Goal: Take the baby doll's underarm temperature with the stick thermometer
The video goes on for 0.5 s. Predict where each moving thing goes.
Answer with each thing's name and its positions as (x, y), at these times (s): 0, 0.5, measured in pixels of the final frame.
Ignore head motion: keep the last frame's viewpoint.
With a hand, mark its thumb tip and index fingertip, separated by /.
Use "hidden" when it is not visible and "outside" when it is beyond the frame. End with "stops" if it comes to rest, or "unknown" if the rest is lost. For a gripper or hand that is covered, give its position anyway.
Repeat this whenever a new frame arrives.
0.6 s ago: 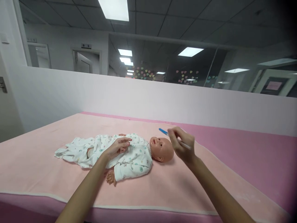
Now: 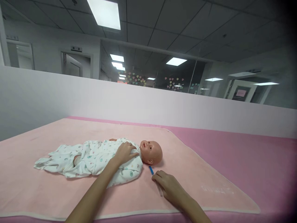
right hand: (162, 181)/(153, 182) (139, 148)/(132, 144)

